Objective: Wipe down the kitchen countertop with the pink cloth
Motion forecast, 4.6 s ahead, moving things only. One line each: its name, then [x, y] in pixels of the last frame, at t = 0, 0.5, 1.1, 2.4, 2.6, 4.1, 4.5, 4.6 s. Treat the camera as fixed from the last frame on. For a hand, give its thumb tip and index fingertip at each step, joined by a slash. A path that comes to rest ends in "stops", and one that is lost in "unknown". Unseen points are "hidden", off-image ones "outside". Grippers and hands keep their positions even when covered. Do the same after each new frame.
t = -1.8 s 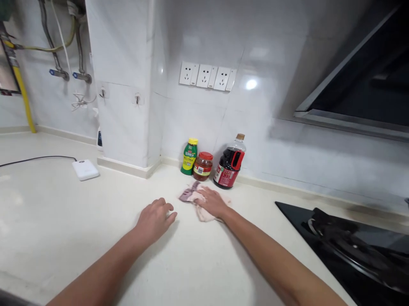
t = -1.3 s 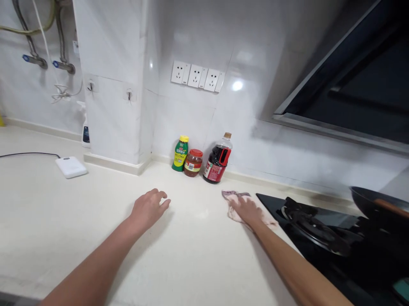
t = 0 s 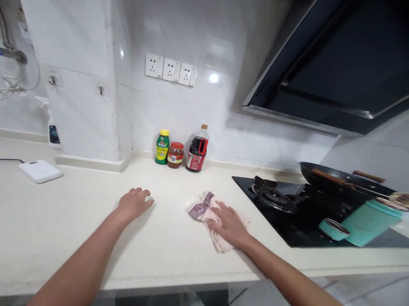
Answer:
pink cloth with purple stripe: [214, 220] [171, 270] [297, 272] [296, 265] [325, 266] [208, 190] [152, 180] [147, 173]
left hand: [152, 200]/[149, 197] [140, 222]/[137, 213] [111, 233]/[109, 226] unknown
right hand: [209, 221]/[210, 210] outside/[158, 275] [284, 279]/[280, 264] [306, 283]/[296, 258] [352, 293]/[336, 268] [194, 186]/[198, 181] [141, 178]/[145, 172] [134, 172]/[139, 166]

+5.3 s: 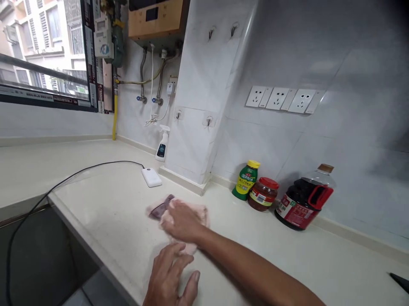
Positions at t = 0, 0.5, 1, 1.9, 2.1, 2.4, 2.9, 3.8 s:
pink cloth with purple stripe: [180, 219] [232, 223] [282, 252] outside outside [299, 305] outside outside
left hand: [190, 272]/[193, 261] [185, 264]/[187, 256] [180, 259]/[180, 242] [179, 252]/[180, 246] [184, 255]/[186, 250] [184, 252]/[186, 247] [183, 248]/[184, 247] [210, 305]/[210, 284]
right hand: [163, 225]/[166, 209] [230, 218]/[230, 212] [259, 238]/[256, 230] outside/[359, 303] outside [275, 293]/[271, 268] outside outside

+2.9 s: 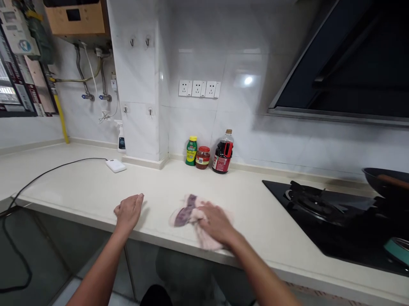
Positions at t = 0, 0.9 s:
pink cloth with purple stripe: [201, 221] [187, 234]
left hand: [140, 197]/[144, 200] [152, 210]/[156, 206]
right hand: [202, 223]/[197, 211] [168, 245]/[174, 221]

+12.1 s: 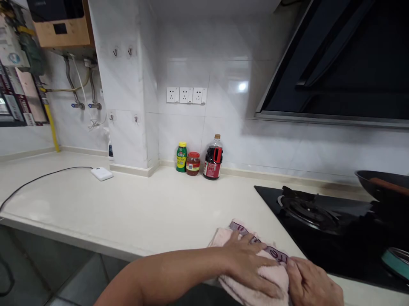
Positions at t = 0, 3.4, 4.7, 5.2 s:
pink cloth with purple stripe: [251, 262] [179, 262] [172, 259] [305, 289]
left hand: [284, 299]/[277, 260] [194, 291]/[199, 255] [152, 221]/[150, 216] [153, 226]/[153, 218]

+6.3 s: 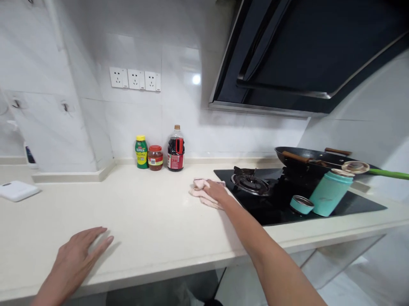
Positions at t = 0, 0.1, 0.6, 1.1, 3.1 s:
pink cloth with purple stripe: [208, 193] [211, 193] [252, 250] [217, 231] hidden
right hand: [198, 188]/[202, 184] [203, 187]/[207, 184] [256, 250]/[245, 236] [206, 226]/[204, 213] unknown

